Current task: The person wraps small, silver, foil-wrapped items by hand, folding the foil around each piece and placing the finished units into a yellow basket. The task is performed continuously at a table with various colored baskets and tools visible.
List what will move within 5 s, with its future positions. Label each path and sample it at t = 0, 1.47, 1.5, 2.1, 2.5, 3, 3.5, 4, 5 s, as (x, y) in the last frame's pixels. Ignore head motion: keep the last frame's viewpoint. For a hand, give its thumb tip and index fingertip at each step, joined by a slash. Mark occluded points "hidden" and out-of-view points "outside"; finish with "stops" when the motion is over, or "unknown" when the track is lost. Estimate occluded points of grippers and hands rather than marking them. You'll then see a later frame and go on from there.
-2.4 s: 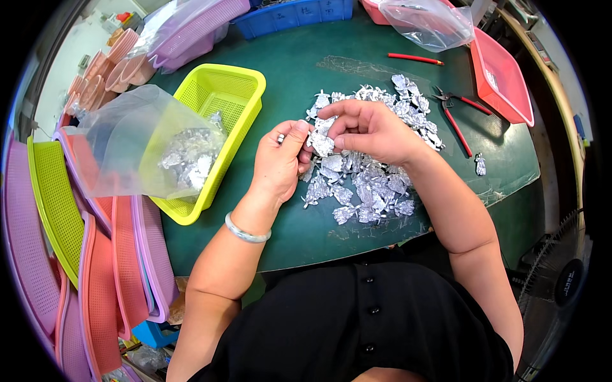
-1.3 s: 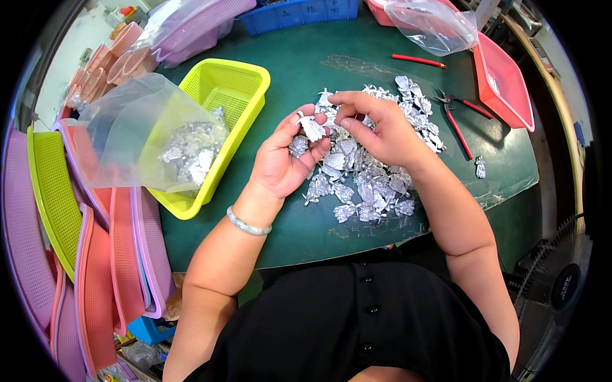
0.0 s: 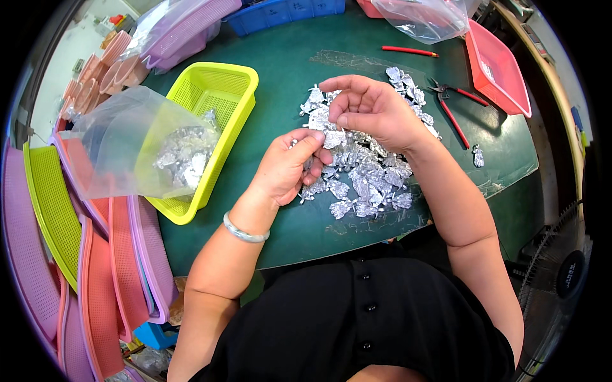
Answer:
bunch of small silver pieces: (306, 162) (308, 161) (309, 160) (310, 161) (296, 150) (295, 148) (295, 146) (300, 154) (304, 158)
small silver piece: (334, 138) (332, 137) (333, 136) (334, 138) (299, 146) hidden hidden hidden hidden
left hand: (318, 133)/(325, 141) (315, 141)/(325, 135) (315, 141)/(325, 135) (317, 139)/(324, 136) (292, 128)/(301, 128) (296, 124)/(300, 128) (301, 121)/(304, 121) (309, 127)/(314, 126) unknown
right hand: (341, 121)/(322, 90) (338, 117)/(322, 88) (338, 117)/(322, 89) (337, 119)/(321, 89) (345, 99)/(335, 83) (494, 80)/(520, 25) (330, 124)/(320, 112) (345, 79)/(334, 60) (330, 121)/(317, 104)

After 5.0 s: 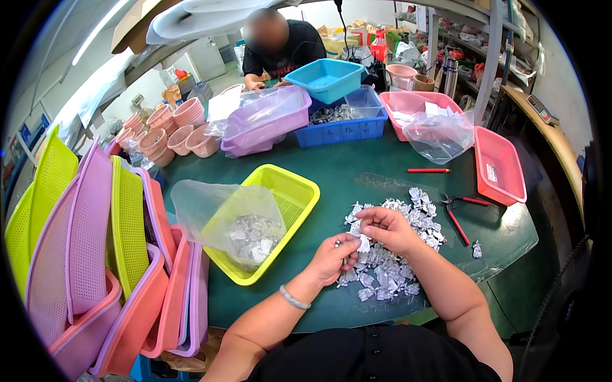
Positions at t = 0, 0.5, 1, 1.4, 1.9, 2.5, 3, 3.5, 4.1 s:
bunch of small silver pieces: (343, 255) (345, 257) (346, 256) (346, 257) (346, 257) (346, 258) (348, 258) (341, 249) (330, 247)

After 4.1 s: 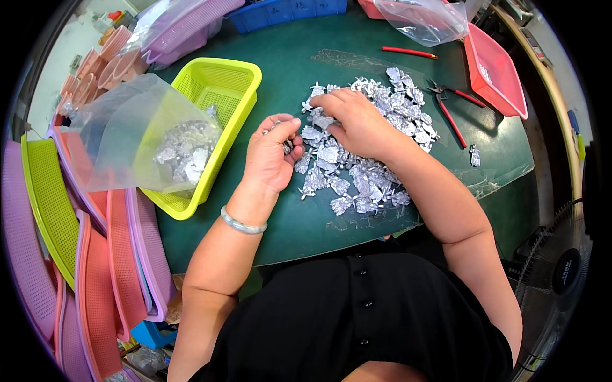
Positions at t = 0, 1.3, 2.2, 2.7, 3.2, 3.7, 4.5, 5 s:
bunch of small silver pieces: (286, 145) (293, 138) (298, 140) (299, 139) (299, 142) (309, 157) stops
left hand: (294, 121)/(293, 117) (304, 119)/(307, 112) (289, 114)/(310, 114) (288, 113)/(312, 114) (292, 117)/(311, 119) (319, 138)/(322, 132) (316, 139)/(328, 131) (317, 139)/(329, 132)
right hand: (334, 123)/(316, 104) (335, 117)/(324, 88) (338, 96)/(323, 74) (330, 89)/(309, 69) (346, 101)/(328, 79) (345, 119)/(323, 94) stops

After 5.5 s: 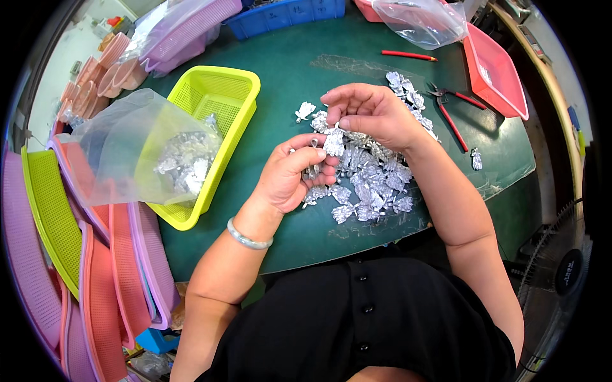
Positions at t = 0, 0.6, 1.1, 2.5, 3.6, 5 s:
small silver piece: hidden hidden hidden hidden (328, 123) (321, 133)
left hand: (320, 151)/(328, 142) (325, 149)/(327, 140) (323, 138)/(335, 136) (108, 129)/(99, 106) (319, 125)/(315, 121) (307, 127)/(326, 122)
right hand: (344, 127)/(325, 103) (346, 127)/(326, 105) (338, 120)/(324, 102) (343, 112)/(332, 101) (343, 125)/(325, 100) (339, 115)/(328, 99)

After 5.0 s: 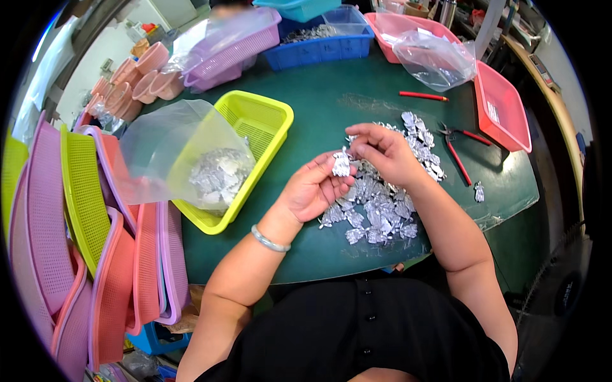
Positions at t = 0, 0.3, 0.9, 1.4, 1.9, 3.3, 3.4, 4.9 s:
small silver piece: (341, 164) (334, 161) (330, 159) (330, 157) (332, 156) (334, 157) (334, 158) (327, 168)
left hand: (329, 158)/(346, 155) (322, 154)/(341, 148) (318, 153)/(337, 144) (319, 153)/(337, 142) (320, 154)/(336, 140) (321, 153)/(338, 141) (321, 153)/(338, 141) (305, 142)/(333, 150)
right hand: (358, 150)/(349, 135) (361, 153)/(349, 138) (363, 170)/(345, 148) (359, 166)/(346, 150) (357, 157)/(348, 148) (360, 153)/(348, 142) stops

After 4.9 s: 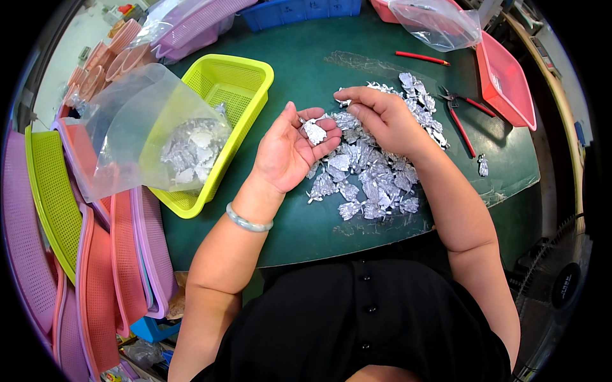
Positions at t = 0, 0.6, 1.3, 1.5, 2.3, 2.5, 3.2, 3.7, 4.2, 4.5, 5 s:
small silver piece: (315, 133) (321, 135) (326, 139) (326, 139) (322, 136) (321, 135) (323, 132) (329, 133) (333, 138) stops
left hand: (289, 103)/(322, 112) (308, 120)/(332, 115) (320, 134)/(336, 119) (321, 134)/(337, 120) (325, 129)/(328, 113) (324, 130)/(326, 112) (328, 132)/(327, 113) (335, 138)/(335, 118) (333, 135)/(334, 124) (328, 130)/(333, 122) (325, 130)/(331, 121)
right hand: (354, 110)/(342, 98) (357, 105)/(345, 94) (357, 106)/(345, 96) (357, 106)/(345, 96) (356, 107)/(345, 97) (356, 108)/(345, 99) (355, 107)/(349, 114) (343, 132)/(333, 108) (344, 131)/(337, 103) (346, 127)/(337, 100) (346, 126)/(338, 94)

